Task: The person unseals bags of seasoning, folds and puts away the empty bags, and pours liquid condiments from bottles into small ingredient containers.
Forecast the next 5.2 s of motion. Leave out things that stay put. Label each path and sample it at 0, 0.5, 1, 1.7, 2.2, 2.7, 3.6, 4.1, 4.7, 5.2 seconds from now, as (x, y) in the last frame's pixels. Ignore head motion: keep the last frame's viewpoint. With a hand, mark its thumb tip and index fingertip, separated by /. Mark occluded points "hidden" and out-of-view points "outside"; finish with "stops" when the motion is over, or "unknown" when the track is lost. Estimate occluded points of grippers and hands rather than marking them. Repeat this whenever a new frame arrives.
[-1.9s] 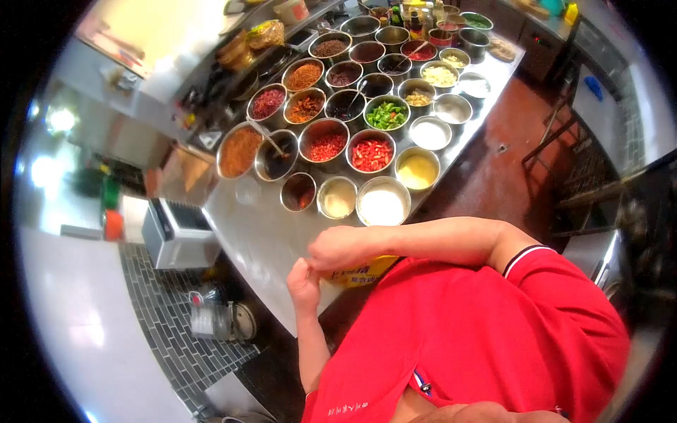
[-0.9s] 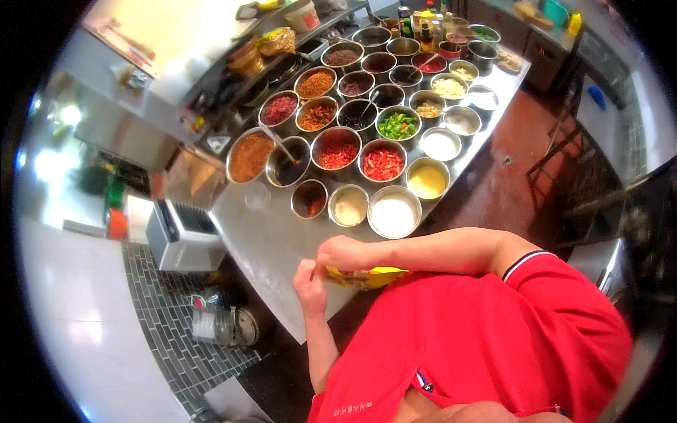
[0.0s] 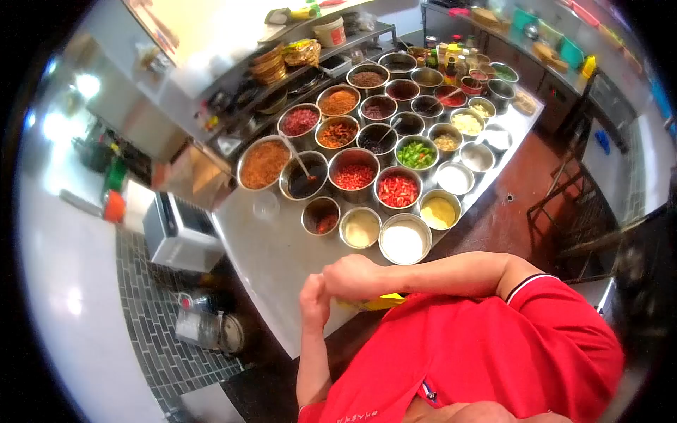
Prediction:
yellow chicken essence seasoning bag: (377, 301) (379, 292) (393, 281) (364, 300) (350, 304) (318, 308) (310, 294) (219, 304) (235, 321) (241, 332)
left hand: (333, 283)/(331, 283) (336, 286)/(338, 285) (351, 274)/(350, 269) (342, 283)/(340, 284) (327, 292)/(328, 290) (316, 305)/(318, 301) (306, 288)/(305, 287) (239, 332)/(230, 337) (235, 388)/(225, 380) (237, 406)/(232, 394)
right hand: (334, 287)/(341, 287) (343, 278)/(350, 282) (354, 275)/(354, 272) (340, 279)/(346, 279) (325, 287)/(337, 287) (310, 299)/(319, 303) (304, 294)/(311, 286) (250, 337)/(239, 328) (238, 367)/(235, 361) (249, 381)/(248, 376)

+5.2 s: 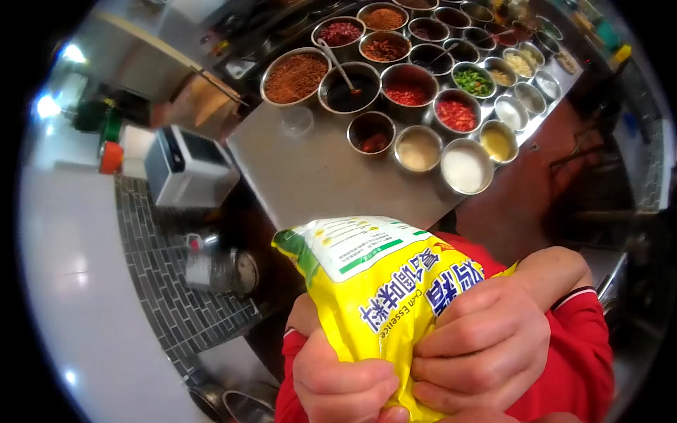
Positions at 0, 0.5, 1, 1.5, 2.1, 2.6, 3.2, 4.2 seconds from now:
yellow chicken essence seasoning bag: (386, 296) (393, 301) (399, 240) (397, 227) (384, 226) (383, 222) (495, 222) (546, 177)
left hand: outside/(391, 411) (409, 401)/(367, 386) (366, 216)/(363, 220) (365, 202)/(370, 206) (344, 207)/(351, 207) (360, 213)/(358, 199) (475, 228)/(477, 202) (524, 171)/(543, 172)
right hand: (434, 380)/(431, 374) (410, 385)/(401, 386) (381, 210)/(382, 211) (386, 199)/(389, 204) (391, 213)/(391, 205) (397, 224)/(405, 215) (518, 214)/(524, 209) (524, 126)/(523, 128)

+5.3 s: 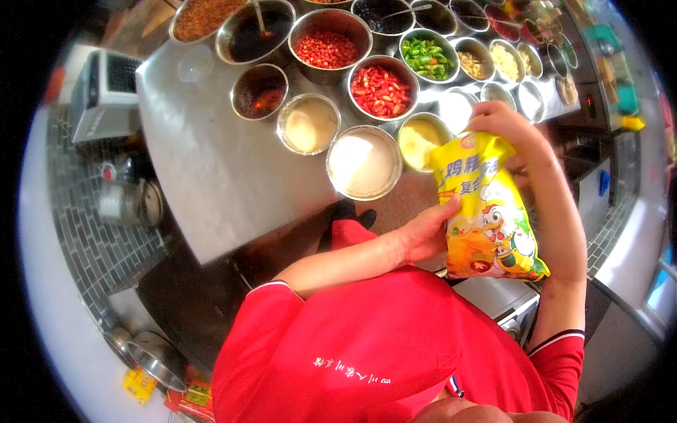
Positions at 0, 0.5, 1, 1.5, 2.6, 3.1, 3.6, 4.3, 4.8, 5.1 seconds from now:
left hand: (456, 193)/(484, 203) (463, 192)/(488, 199) (465, 191)/(485, 196) (471, 188)/(493, 195) (464, 187)/(487, 197) (471, 190)/(485, 195) (469, 191)/(482, 195) (472, 194)/(482, 194) (472, 202)/(474, 190) (471, 201)/(474, 191)

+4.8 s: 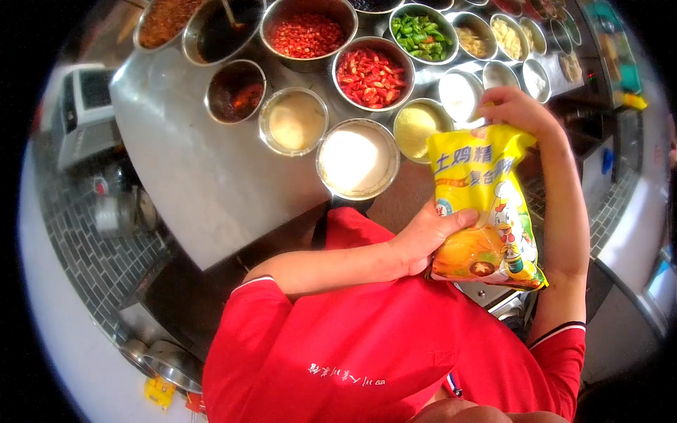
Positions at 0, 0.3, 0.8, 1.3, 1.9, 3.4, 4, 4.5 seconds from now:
yellow chicken essence seasoning bag: (482, 207) (482, 208) (480, 208) (477, 206) (469, 213) (460, 214) (453, 208) (482, 245)
left hand: (477, 212)/(479, 193) (476, 211)/(479, 195) (472, 211)/(476, 197) (467, 206)/(472, 194) (461, 217)/(465, 206) (450, 215)/(455, 202) (445, 219)/(442, 186) (461, 254)/(473, 220)
right hand: (481, 113)/(480, 114) (479, 114)/(478, 115) (477, 116)/(476, 116) (476, 111)/(475, 111) (478, 124)/(476, 122) (477, 136)/(476, 132) (482, 184)/(487, 165) (505, 258)/(509, 242)

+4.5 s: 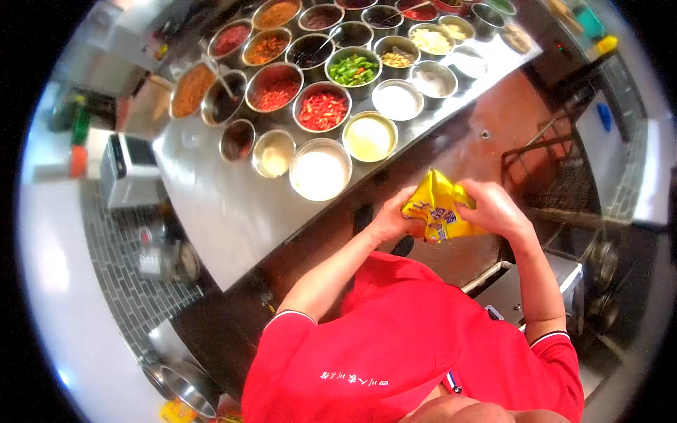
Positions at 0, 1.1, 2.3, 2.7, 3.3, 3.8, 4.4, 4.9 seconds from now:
yellow chicken essence seasoning bag: (438, 208) (487, 183) (469, 124) (453, 112) (449, 97) (452, 98) hidden hidden
left hand: (426, 227)/(426, 191) (463, 185)/(466, 180) (437, 104)/(429, 102) (425, 101)/(421, 101) (429, 99)/(428, 97) (439, 122)/(437, 115) (448, 190)/(447, 188) (454, 208)/(453, 206)
right hand: (460, 208)/(460, 191) (505, 182)/(503, 172) (463, 128)/(465, 127) (446, 118)/(451, 117) (439, 101)/(442, 97) (446, 146)/(446, 144) (451, 177)/(450, 175) (501, 226)/(498, 225)

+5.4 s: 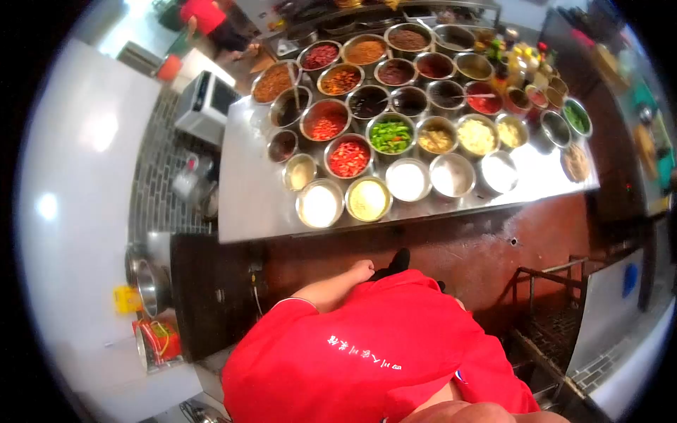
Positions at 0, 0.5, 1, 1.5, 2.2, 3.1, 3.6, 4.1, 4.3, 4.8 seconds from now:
left hand: (373, 271)/(373, 269) (359, 276)/(358, 277) (365, 283)/(363, 285) (375, 285)/(376, 290) (382, 286)/(382, 290) (376, 275)/(372, 278) (376, 253)/(372, 254) (396, 270)/(395, 273) (395, 274)/(394, 275) (471, 124)/(464, 106)
right hand: (443, 307)/(447, 307) (433, 286)/(433, 285) (433, 291)/(437, 292) (443, 295)/(443, 295) (443, 291)/(443, 291) (504, 267)/(504, 267) (543, 97)/(545, 92) (524, 64)/(523, 58) (534, 48)/(537, 48) (534, 60)/(537, 55)

